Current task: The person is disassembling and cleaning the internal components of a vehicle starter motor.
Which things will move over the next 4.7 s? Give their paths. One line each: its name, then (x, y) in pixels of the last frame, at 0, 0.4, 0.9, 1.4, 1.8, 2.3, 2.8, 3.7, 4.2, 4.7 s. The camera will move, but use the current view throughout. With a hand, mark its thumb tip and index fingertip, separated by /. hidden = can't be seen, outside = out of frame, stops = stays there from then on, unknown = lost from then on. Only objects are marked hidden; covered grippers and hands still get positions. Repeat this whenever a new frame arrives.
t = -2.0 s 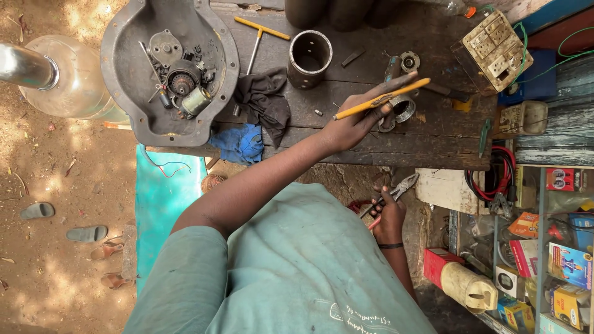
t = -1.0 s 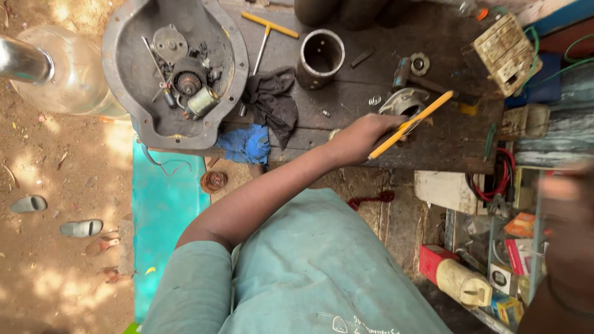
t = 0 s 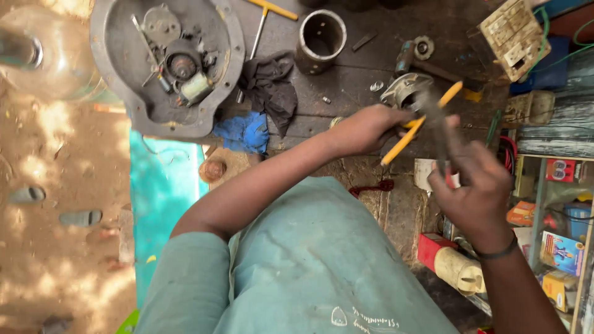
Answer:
slim yellow-handled T socket wrench: (411, 123) (401, 115) (401, 115) (411, 107) (411, 109) (410, 117) (406, 118) (405, 118) (388, 91) (274, 105)
red-handled pliers: (440, 139) (433, 132) (425, 123) (478, 144) (451, 153) (455, 148) (476, 130) (440, 141) (425, 169) (382, 197)
left hand: (396, 132)/(407, 127) (392, 128)/(407, 119) (394, 132)/(410, 116) (405, 122)/(425, 107) (407, 123)/(423, 109) (411, 129)/(421, 114) (401, 129)/(416, 116) (393, 126)/(406, 117) (399, 105)/(413, 96) (263, 90)/(266, 85)
right hand: (434, 166)/(449, 120) (448, 159)/(473, 146) (422, 156)/(435, 111) (445, 171)/(493, 140) (429, 183)/(464, 148) (430, 190)/(465, 143) (462, 180)/(477, 128) (446, 171)/(456, 128) (401, 183)/(426, 166) (378, 195)/(372, 197)

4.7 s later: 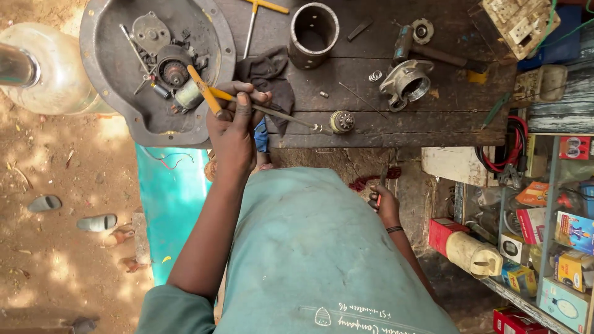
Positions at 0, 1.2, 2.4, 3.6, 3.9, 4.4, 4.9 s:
slim yellow-handled T socket wrench: (257, 108) (264, 130) (303, 92) (309, 64) stops
thick yellow-handled T socket wrench: (250, 33) (250, 33) (250, 33) (250, 33) (250, 33) (242, 25) (247, 17)
red-handled pliers: (381, 187) (366, 184) (361, 173) (379, 164) (392, 151) (410, 130) (411, 136)
left hand: (242, 94)/(246, 88) (230, 98)/(242, 83) (305, 113)/(311, 105) (247, 42)/(238, 33) (246, 36)/(238, 28) (240, 45)/(227, 35) (246, 47)/(247, 31)
right hand: (377, 185)/(371, 187) (361, 182)/(360, 182) (357, 170)/(356, 174) (385, 150)/(387, 153) (391, 141)/(390, 146) (402, 123)/(405, 125) (406, 127)/(411, 128)

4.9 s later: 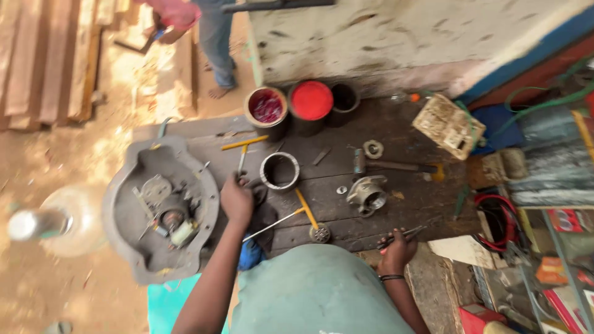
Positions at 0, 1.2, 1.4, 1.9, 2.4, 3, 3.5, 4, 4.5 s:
thick yellow-handled T socket wrench: (241, 165) (240, 151) (260, 155) (298, 152) (317, 145) (249, 165) (230, 149) (229, 163) (229, 177)
red-handled pliers: (401, 237) (410, 261) (413, 268) (415, 280) (414, 275) (409, 267) (472, 152) outside outside
left hand: (242, 186)/(242, 174) (256, 148)/(248, 146) (273, 149)/(262, 149) (312, 146)/(289, 152) (326, 144)/(304, 152) (244, 153)/(240, 160) (231, 150)/(221, 150) unknown
right hand: (394, 229)/(399, 229) (399, 255)/(403, 254) (400, 262)/(404, 262) (403, 272)/(406, 274) (402, 267)/(406, 268) (400, 261)/(401, 262) (476, 133)/(484, 129) outside outside

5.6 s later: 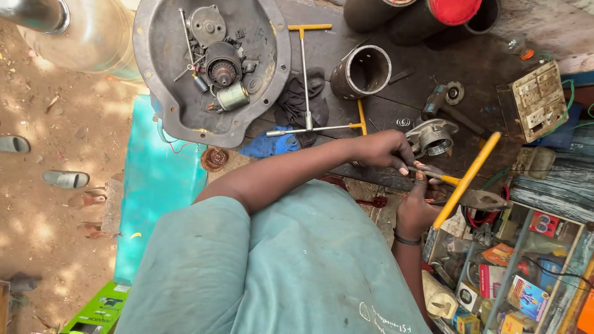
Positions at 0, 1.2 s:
right hand: (421, 172)/(433, 178) (456, 228)/(478, 198)

